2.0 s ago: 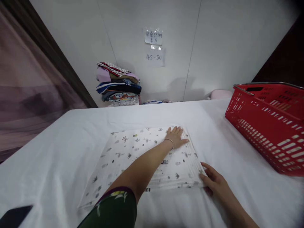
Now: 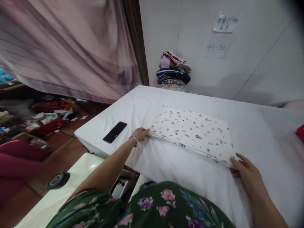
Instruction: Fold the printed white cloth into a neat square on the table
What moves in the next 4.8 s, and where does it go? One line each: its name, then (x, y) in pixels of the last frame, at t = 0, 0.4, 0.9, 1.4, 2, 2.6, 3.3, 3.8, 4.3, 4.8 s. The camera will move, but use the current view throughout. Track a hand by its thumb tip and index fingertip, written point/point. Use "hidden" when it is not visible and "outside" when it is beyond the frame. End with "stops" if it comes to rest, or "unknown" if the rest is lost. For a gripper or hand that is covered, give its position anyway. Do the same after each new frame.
left hand: (149, 130)/(147, 133) (151, 129)/(148, 131) (151, 130)/(147, 128) (166, 138)/(166, 139) (164, 138)/(164, 140) (165, 138)/(166, 138) (167, 137)/(166, 138) (166, 138)/(166, 138) (165, 137)/(165, 137) (162, 138)/(168, 140)
right hand: (230, 158)/(234, 154) (230, 158)/(235, 154) (230, 160)/(237, 154) (185, 145)/(183, 146) (182, 145)/(181, 146) (182, 145)/(181, 145) (182, 144)/(180, 144) (180, 146)/(180, 145) (183, 145)/(180, 142) (184, 146)/(178, 146)

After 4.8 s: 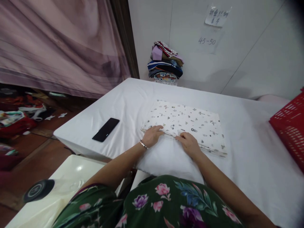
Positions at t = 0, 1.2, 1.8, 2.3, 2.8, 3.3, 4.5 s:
left hand: (159, 133)/(164, 134) (163, 133)/(164, 135) (163, 134)/(163, 136) (163, 134)/(163, 135) (162, 135)/(164, 134) (150, 132)/(152, 131) (160, 129)/(159, 121)
right hand: (181, 139)/(175, 139) (178, 139)/(177, 138) (179, 139)/(177, 140) (177, 141)/(176, 138) (179, 140)/(176, 138) (178, 141)/(175, 139) (193, 136)/(191, 130)

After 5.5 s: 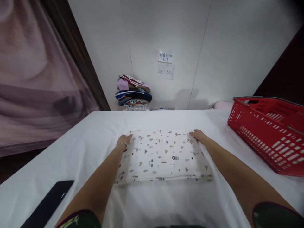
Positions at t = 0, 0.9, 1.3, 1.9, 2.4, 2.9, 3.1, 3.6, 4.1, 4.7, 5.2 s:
printed white cloth: (162, 152) (161, 147) (160, 144) (159, 142) (160, 142) (159, 142) (159, 142) stops
right hand: (189, 133)/(193, 131) (184, 123)/(186, 122) unknown

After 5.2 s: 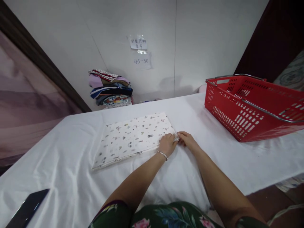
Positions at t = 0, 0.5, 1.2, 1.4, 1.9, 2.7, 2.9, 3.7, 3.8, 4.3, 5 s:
left hand: (176, 142)/(175, 139) (176, 146)/(176, 143) (82, 179)/(86, 176) (85, 181)/(85, 178) (93, 175)/(94, 173) (90, 176)/(92, 173) (89, 174)/(90, 174) (98, 164)/(95, 169) (100, 165)/(96, 168) (96, 170)/(92, 171) (109, 158)/(107, 149)
right hand: (177, 135)/(177, 134) (175, 139)/(176, 135) (176, 142)/(177, 136) (176, 141)/(177, 136) (176, 141)/(177, 137) (175, 142)/(177, 137) (175, 142)/(177, 137) (175, 141)/(177, 137) (174, 141)/(176, 137) (176, 142)/(178, 136) (177, 142)/(177, 134)

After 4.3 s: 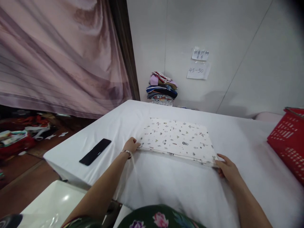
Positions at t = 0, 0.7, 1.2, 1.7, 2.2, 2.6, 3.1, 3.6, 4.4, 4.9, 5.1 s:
left hand: (139, 144)/(136, 143) (149, 141)/(149, 133) stops
right hand: (215, 160)/(217, 155) (215, 161)/(216, 152) (182, 132)/(185, 126) (189, 129)/(194, 125) (197, 138)/(201, 134) (209, 139)/(210, 136) (209, 137)/(209, 139) (208, 139)/(208, 140) (207, 142)/(210, 145) (209, 145)/(214, 149) (209, 146)/(214, 149)

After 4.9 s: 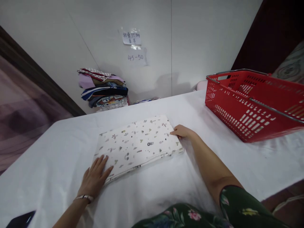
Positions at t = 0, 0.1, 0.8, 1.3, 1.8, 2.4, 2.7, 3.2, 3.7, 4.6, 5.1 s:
right hand: (171, 134)/(176, 135) (171, 134)/(176, 135) (171, 135)/(174, 136) (170, 135)/(173, 134) (170, 135)/(173, 134) (169, 134)/(173, 135) (169, 134)/(172, 132) (170, 133)/(172, 128) (169, 125)/(171, 120) (165, 118)/(168, 114) (164, 120)/(166, 114)

